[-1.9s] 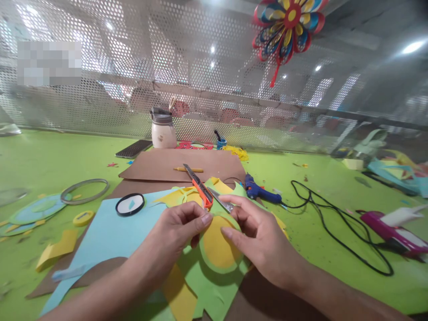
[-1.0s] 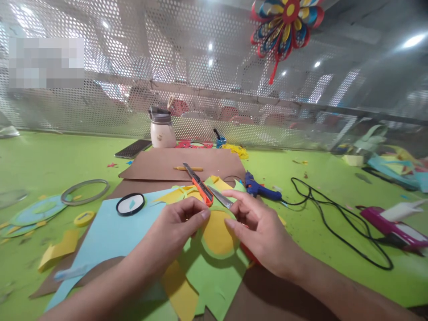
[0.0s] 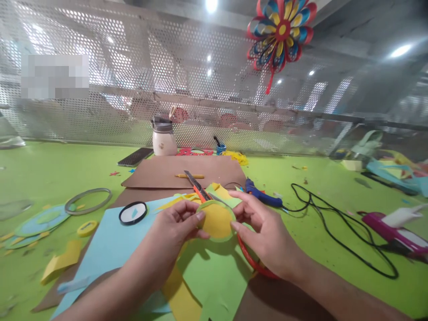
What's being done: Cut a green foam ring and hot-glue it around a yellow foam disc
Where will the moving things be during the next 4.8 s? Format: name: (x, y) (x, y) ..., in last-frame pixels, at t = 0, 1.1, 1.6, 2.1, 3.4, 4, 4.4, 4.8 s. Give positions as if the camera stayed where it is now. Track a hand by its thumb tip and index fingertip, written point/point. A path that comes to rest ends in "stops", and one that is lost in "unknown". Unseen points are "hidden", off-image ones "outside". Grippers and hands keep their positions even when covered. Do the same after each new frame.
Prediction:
yellow foam disc with green rim: (216, 221) (206, 205) (203, 198) (207, 202) (209, 209) (212, 217) stops
blue hot glue gun: (258, 193) (255, 193) (262, 183) (269, 191) (268, 199) (252, 209) stops
left hand: (211, 213)/(206, 213) (195, 201)/(190, 201) (189, 199)/(184, 198) (196, 203)/(190, 204) (195, 204)/(196, 199) (198, 212)/(203, 209) stops
right hand: (234, 225)/(228, 196) (256, 192)/(254, 187) (260, 187)/(259, 183) (272, 210)/(258, 210) (266, 215)/(264, 220) (254, 226)/(249, 221) stops

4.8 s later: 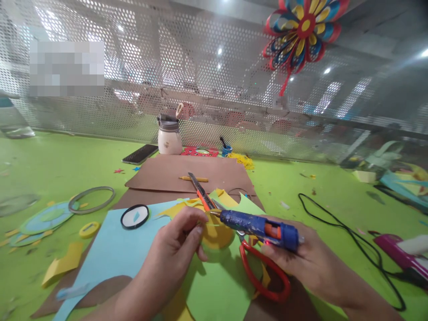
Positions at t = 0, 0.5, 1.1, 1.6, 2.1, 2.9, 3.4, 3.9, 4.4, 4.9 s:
yellow foam disc with green rim: (217, 234) (216, 231) (214, 228) (217, 236) (219, 246) (218, 243) (218, 243) (217, 240) stops
blue hot glue gun: (260, 228) (264, 226) (267, 224) (268, 229) (261, 237) (264, 231) (261, 233) (264, 229) stops
left hand: (203, 227)/(207, 226) (201, 225)/(204, 224) (201, 221)/(200, 219) (204, 225)/(204, 224) (209, 229)/(207, 230) (207, 228)/(204, 230) stops
right hand: (261, 249)/(254, 242) (266, 245)/(258, 229) (269, 244)/(267, 245) (269, 249)/(259, 232) (261, 255)/(248, 230) (266, 247)/(253, 225) (265, 253)/(252, 228) (268, 249)/(256, 226) (267, 248)/(258, 235) (269, 246)/(259, 234)

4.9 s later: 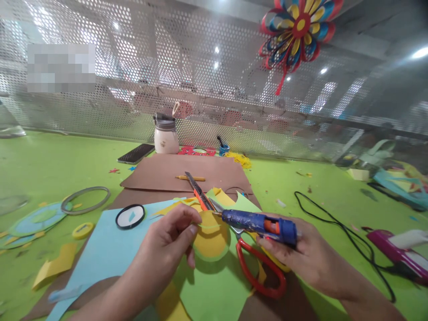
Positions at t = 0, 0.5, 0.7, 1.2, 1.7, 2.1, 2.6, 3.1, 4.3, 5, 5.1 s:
yellow foam disc with green rim: (212, 237) (212, 236) (213, 238) (210, 234) (208, 231) (206, 229) (206, 229) (207, 230) (217, 247) stops
blue hot glue gun: (259, 226) (262, 222) (260, 225) (263, 223) (265, 222) (266, 223) (267, 221) (270, 221) (262, 228) stops
left hand: (200, 225)/(199, 225) (199, 225)/(198, 225) (201, 226)/(199, 226) (199, 224)/(198, 222) (198, 221)/(197, 221) (195, 220)/(194, 219) (196, 219)/(194, 219) (197, 221)/(194, 220) (207, 230)/(207, 233) (204, 229)/(205, 231) (204, 228)/(205, 229)
right hand: (263, 243)/(254, 232) (264, 243)/(255, 236) (263, 243)/(253, 231) (263, 239)/(253, 226) (267, 242)/(262, 240) (267, 243)/(263, 242) (267, 238)/(265, 240) (269, 239)/(269, 243) (264, 244)/(260, 245) stops

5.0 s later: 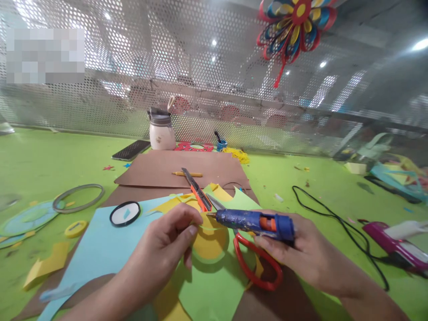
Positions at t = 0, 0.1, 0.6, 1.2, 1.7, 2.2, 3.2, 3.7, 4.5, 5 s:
yellow foam disc with green rim: (211, 242) (212, 241) (206, 233) (205, 236) (208, 242) (209, 245) (208, 248) (207, 251) (207, 259) (208, 262)
blue hot glue gun: (255, 223) (256, 223) (263, 193) (265, 201) stops
left hand: (199, 226)/(200, 228) (199, 225)/(201, 225) (200, 218)/(197, 203) (202, 220)/(202, 207) (205, 221)/(203, 220) (205, 222)/(202, 228) (204, 222)/(200, 234) (202, 223)/(201, 235) (208, 226)/(203, 241) (209, 227)/(204, 240)
right hand: (258, 240)/(253, 239) (260, 242)/(255, 242) (258, 201)/(256, 187) (246, 196)/(242, 189) (211, 223)/(209, 200) (214, 222)/(210, 205) (225, 213)/(221, 202) (220, 225)/(216, 207) (217, 230)/(211, 212) (211, 235)/(208, 214)

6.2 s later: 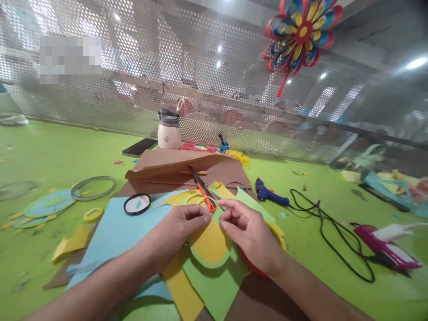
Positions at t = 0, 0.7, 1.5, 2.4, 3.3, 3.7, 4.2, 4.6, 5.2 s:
yellow foam disc with green rim: (211, 243) (210, 239) (212, 238) (211, 230) (210, 219) (215, 223) (223, 243) (220, 233) (219, 243)
left hand: (216, 219)/(215, 226) (215, 213)/(218, 220) (213, 215)/(213, 222) (211, 208)/(206, 218) (207, 202)/(206, 208) (211, 204)/(209, 211) (227, 227)/(222, 232) (219, 217)/(215, 224) (224, 223)/(222, 231)
right hand: (222, 223)/(217, 207) (225, 222)/(218, 207) (228, 221)/(219, 206) (244, 196)/(242, 207) (238, 202)/(234, 203) (239, 200)/(233, 221) (224, 220)/(229, 236) (232, 207)/(228, 223) (223, 218)/(223, 228)

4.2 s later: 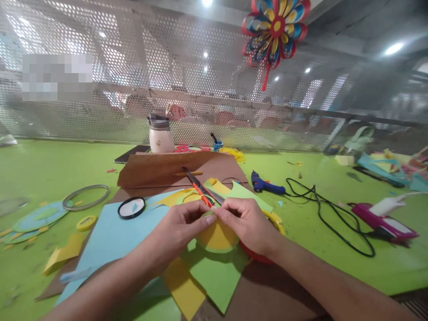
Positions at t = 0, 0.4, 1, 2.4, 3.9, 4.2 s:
yellow foam disc with green rim: (217, 233) (212, 224) (213, 234) (215, 219) (212, 194) (206, 186)
left hand: (218, 217)/(215, 223) (210, 208)/(207, 216) (216, 214)/(215, 223) (208, 210)/(206, 216) (209, 211)/(208, 215) (199, 202)/(203, 209)
right hand: (215, 210)/(223, 226) (223, 197)/(221, 214) (214, 209)/(216, 219) (225, 198)/(228, 213) (238, 183)/(237, 186) (242, 180)/(243, 190)

